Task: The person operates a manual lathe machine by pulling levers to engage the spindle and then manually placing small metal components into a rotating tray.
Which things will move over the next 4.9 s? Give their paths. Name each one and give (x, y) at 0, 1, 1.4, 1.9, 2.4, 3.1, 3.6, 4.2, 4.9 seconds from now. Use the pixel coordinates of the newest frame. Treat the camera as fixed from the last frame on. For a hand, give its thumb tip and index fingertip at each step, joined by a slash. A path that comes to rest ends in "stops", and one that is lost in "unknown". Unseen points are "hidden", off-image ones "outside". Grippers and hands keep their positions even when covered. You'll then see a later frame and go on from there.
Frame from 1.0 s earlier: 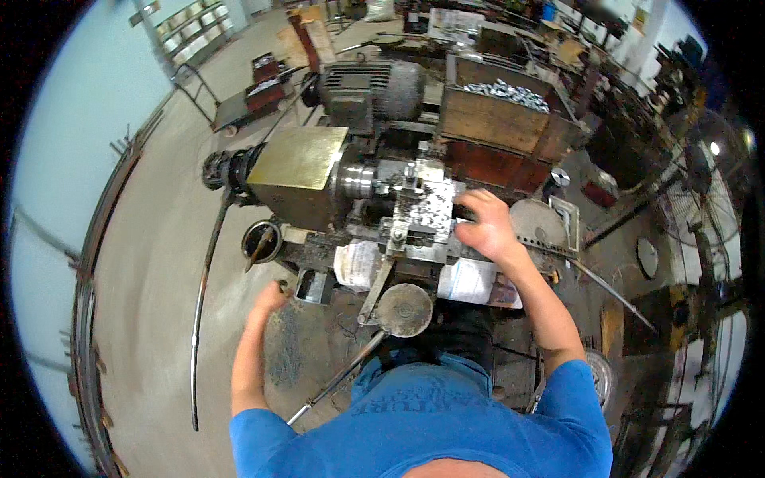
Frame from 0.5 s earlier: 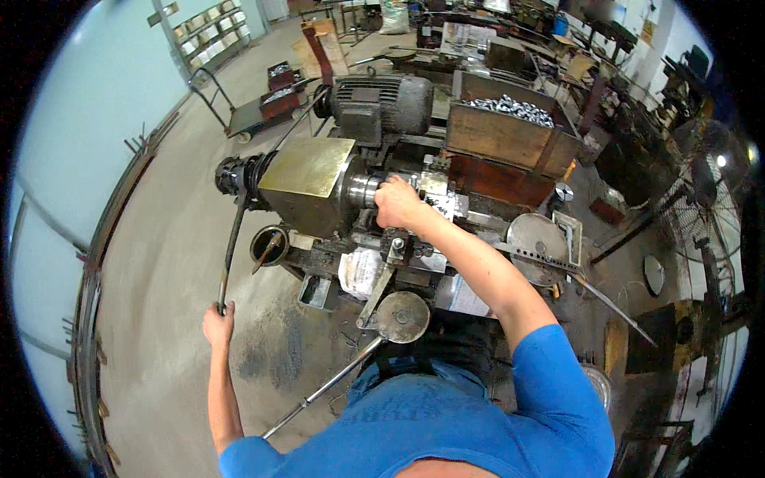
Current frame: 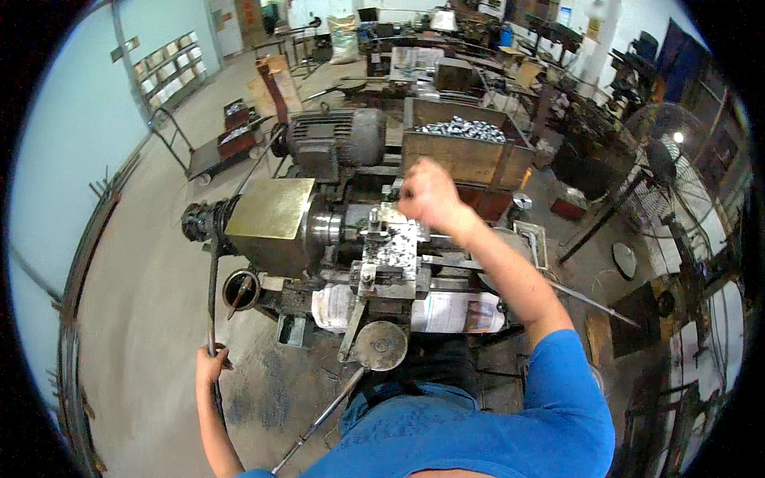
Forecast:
long bent steel clamping lever: (212, 313) (199, 294) (200, 297) (212, 304) (215, 321) (212, 342) (175, 331) (190, 336) (190, 336)
small metal workpiece: hidden hidden (530, 422) (533, 421) (503, 306) (350, 228) (355, 218) (351, 231) (351, 231)
steel feed lever with round disc: (568, 290) (568, 290) (568, 290) (568, 290) (568, 290) (568, 290) (568, 290) (568, 290) (542, 315)
left hand: (225, 349)/(224, 350) (215, 331)/(212, 334) (213, 332)/(209, 335) (219, 338)/(217, 340) (227, 345)/(221, 344) (227, 384)/(215, 380) (169, 365)/(167, 362) (284, 339)/(281, 330) (257, 395)/(254, 390)
right hand: (406, 205)/(410, 196) (533, 424)/(539, 425) (532, 420)/(537, 421) (533, 417)/(541, 417) (503, 308)/(509, 308) (350, 245)/(352, 233) (350, 235)/(351, 228) (512, 276)/(510, 261) (563, 361)/(572, 351)

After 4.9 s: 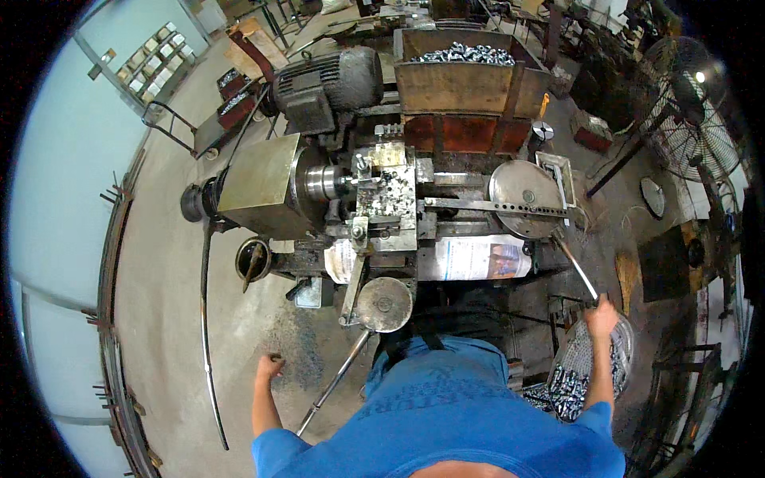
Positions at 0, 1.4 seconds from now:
steel feed lever with round disc: (569, 257) (590, 232)
left hand: (284, 361)/(281, 357) (312, 290)/(303, 296)
right hand: (591, 310)/(601, 299) (571, 277)/(587, 255)

